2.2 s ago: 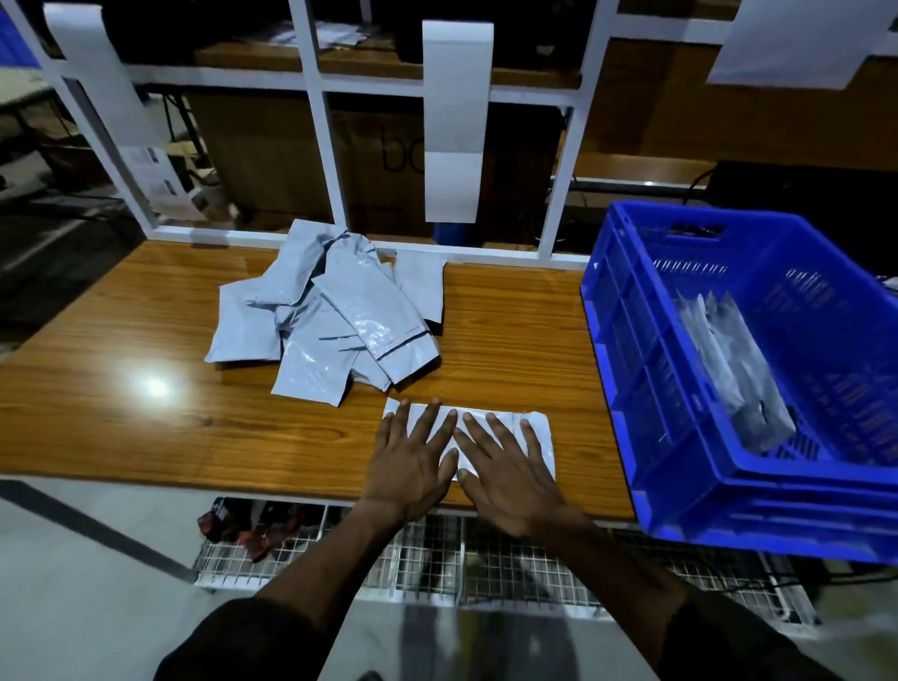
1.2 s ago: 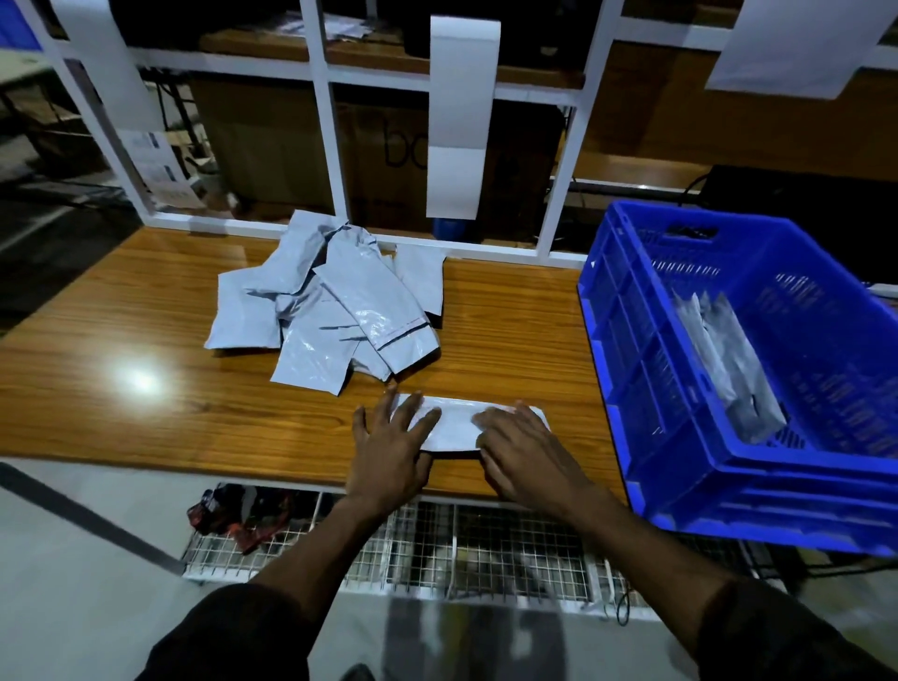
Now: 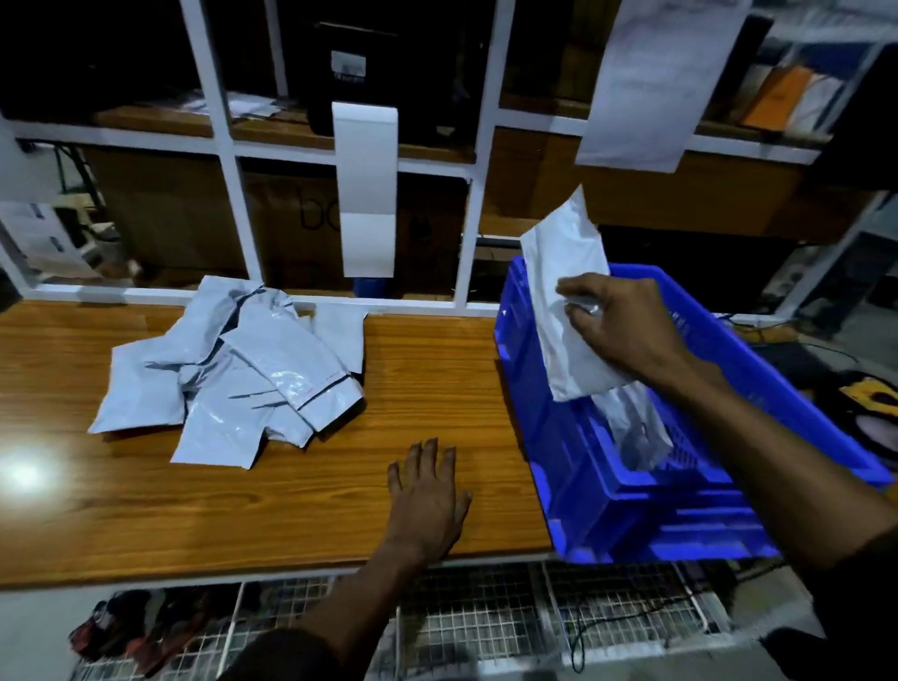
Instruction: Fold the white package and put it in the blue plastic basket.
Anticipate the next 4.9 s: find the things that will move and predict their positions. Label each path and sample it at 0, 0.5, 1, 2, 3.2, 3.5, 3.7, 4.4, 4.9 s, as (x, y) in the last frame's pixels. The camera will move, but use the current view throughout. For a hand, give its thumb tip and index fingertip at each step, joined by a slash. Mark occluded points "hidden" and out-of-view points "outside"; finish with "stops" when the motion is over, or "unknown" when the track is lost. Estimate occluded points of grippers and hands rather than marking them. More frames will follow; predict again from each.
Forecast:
white plastic package: (571, 299) (669, 354) (635, 410) (625, 409) hidden hidden hidden hidden hidden
white plastic package: (292, 362) (292, 362) (292, 362) (292, 362) (292, 362) (292, 362) (288, 362) (325, 452) (374, 503)
stack of white packages: (634, 421) (634, 421) (634, 421) (604, 401) (641, 413) stops
left hand: (468, 489)/(448, 443) (493, 491)/(471, 464) (493, 489)/(472, 460) (495, 488)/(474, 456) (323, 498)/(319, 482) (315, 503)/(306, 484) (313, 507)/(305, 484) (301, 494)/(279, 456) (368, 507)/(354, 494)
right hand: (571, 307)/(562, 283) (680, 368)/(657, 354) (625, 412)/(640, 343) (600, 370)/(613, 363) (373, 403)/(378, 390) (308, 403)/(321, 361) (276, 391)/(296, 341) (360, 479)/(346, 429) (379, 510)/(377, 472)

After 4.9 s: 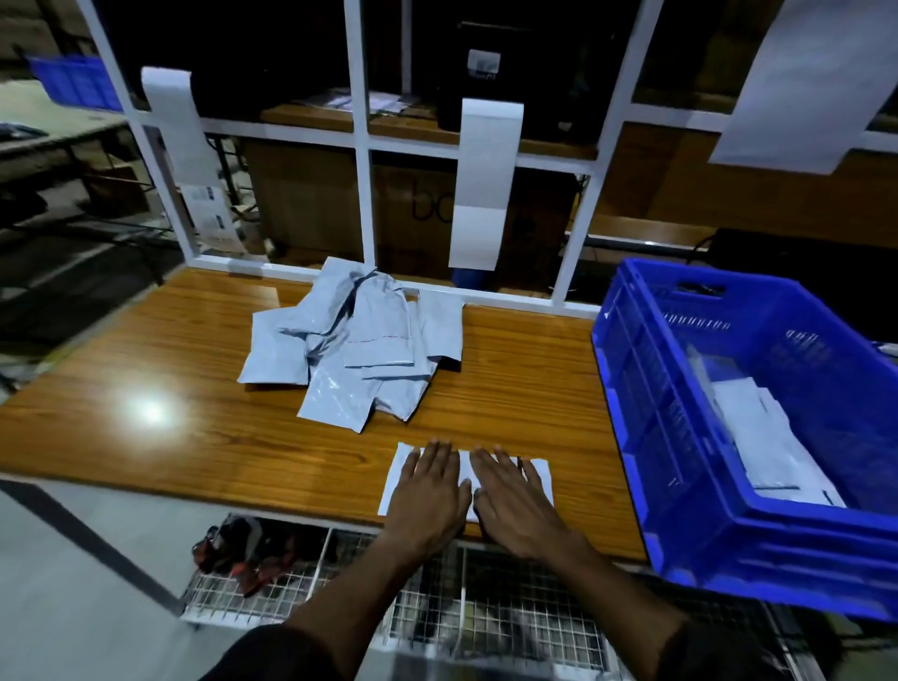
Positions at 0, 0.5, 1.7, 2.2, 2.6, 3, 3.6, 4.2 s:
white plastic package: (466, 483) (466, 485) (471, 487) (467, 486) (471, 475) (467, 457) (478, 418) (480, 467)
left hand: (463, 486)/(448, 471) (466, 487)/(457, 450) (451, 485)/(446, 459) (456, 490)/(447, 447) (452, 475)/(445, 434) (438, 493)/(439, 457) (430, 453)/(386, 401) (447, 467)/(445, 455)
right hand: (476, 490)/(473, 454) (475, 498)/(475, 477) (460, 487)/(457, 451) (476, 494)/(489, 451) (476, 526)/(478, 476) (488, 473)/(483, 464) (518, 431)/(493, 421) (468, 475)/(467, 450)

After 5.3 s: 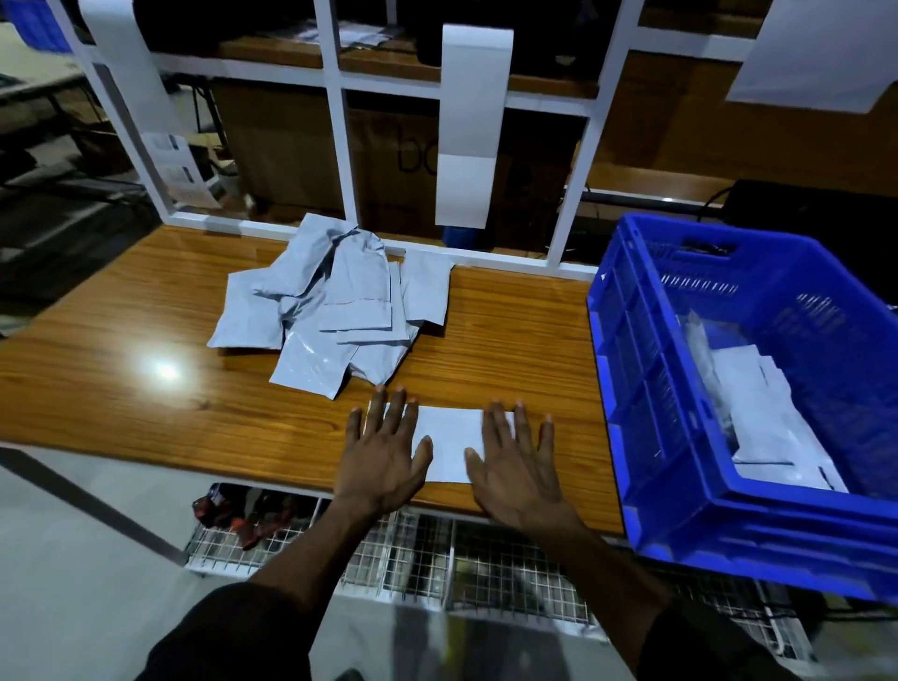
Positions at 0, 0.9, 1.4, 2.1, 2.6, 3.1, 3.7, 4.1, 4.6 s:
white plastic package: (455, 444) (445, 437) (440, 432) (563, 322) (802, 286) (872, 364) (859, 395) (866, 416) (780, 427)
left hand: (429, 437)/(414, 396) (433, 437)/(425, 396) (403, 473)/(420, 430) (458, 445)/(442, 411) (525, 443)/(503, 410) (564, 437)/(539, 411) stops
right hand: (466, 447)/(486, 407) (460, 473)/(464, 461) (450, 501)/(440, 496) (594, 323)/(575, 297) (804, 287)/(796, 266) (873, 371)/(838, 353) (842, 386)/(832, 376) (846, 389)/(832, 383) (737, 395)/(770, 417)

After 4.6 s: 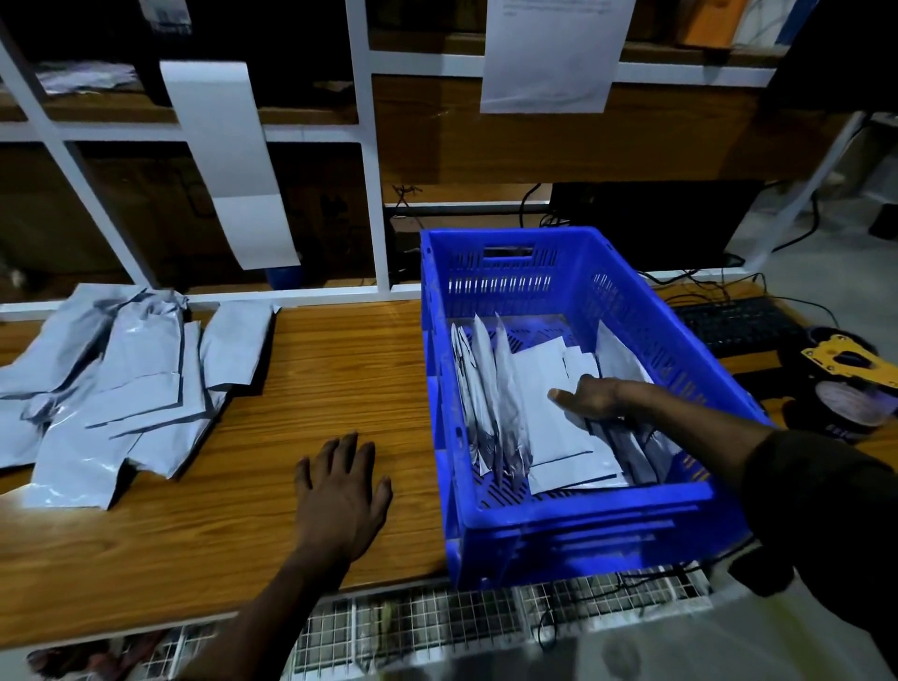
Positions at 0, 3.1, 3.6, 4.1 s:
stack of white packages: (540, 411) (505, 405) (509, 404) (518, 402)
right hand: (548, 391)/(587, 402) (477, 398)/(481, 354) (480, 318)/(510, 339) (566, 383)/(580, 377)

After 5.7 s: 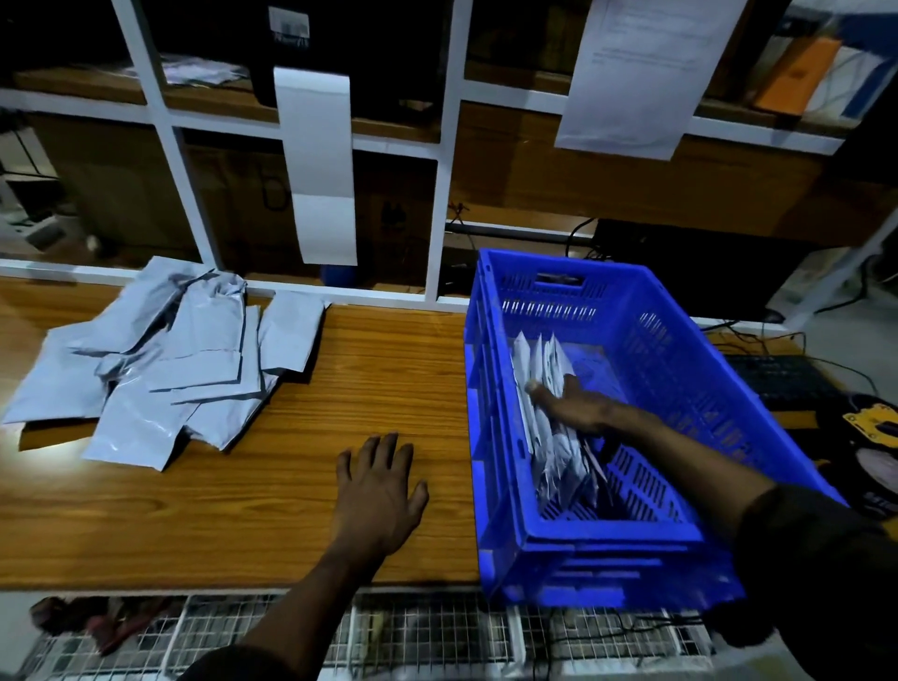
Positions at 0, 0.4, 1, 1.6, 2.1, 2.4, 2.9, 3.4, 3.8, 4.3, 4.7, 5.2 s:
white plastic package: (202, 334) (202, 334) (202, 334) (202, 334) (202, 334) (202, 334) (202, 334) (198, 329) (220, 338) (257, 490) (295, 503) (296, 496)

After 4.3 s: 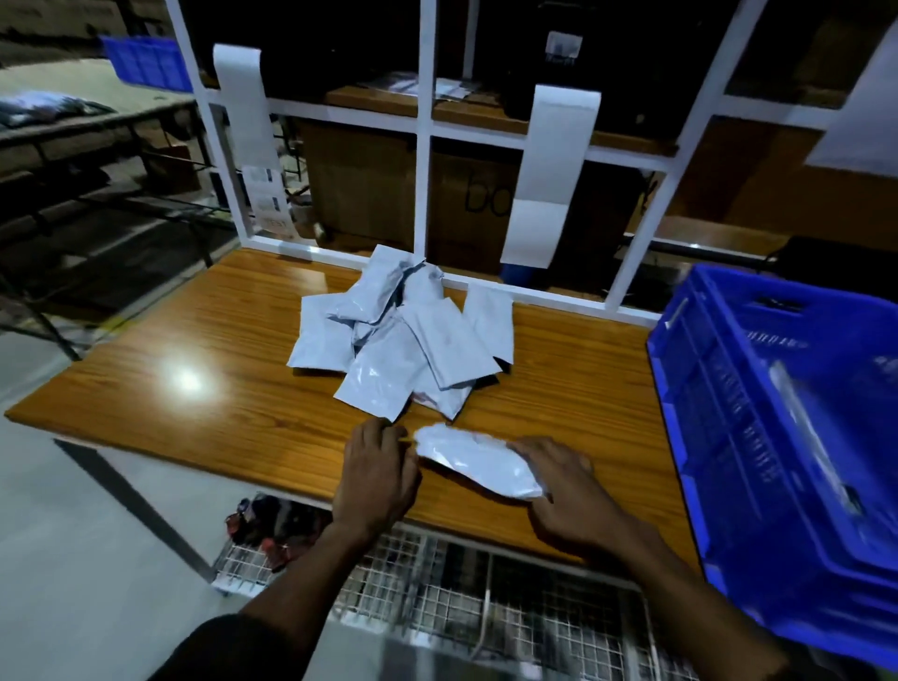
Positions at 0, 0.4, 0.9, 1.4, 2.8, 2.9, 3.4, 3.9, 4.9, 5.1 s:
white plastic package: (480, 461) (512, 479) (511, 473) (511, 478) (509, 477) (511, 477) (508, 475) (517, 476) (509, 461) (519, 468)
left hand: (410, 450)/(399, 441) (499, 473)/(488, 454) (477, 461)/(450, 422) (503, 472)/(489, 435) (500, 476)/(488, 429) (501, 476)/(488, 428) (485, 477)/(467, 434) (504, 486)/(497, 439) (477, 493)/(487, 461) (476, 490)/(491, 459)
right hand: (536, 497)/(508, 443) (510, 479)/(505, 446) (510, 488)/(507, 445) (509, 472)/(506, 440) (534, 482)/(545, 442) (530, 476)/(543, 439) (516, 484)/(520, 443) (512, 485)/(509, 444) (538, 500)/(528, 483) (537, 540)/(522, 528)

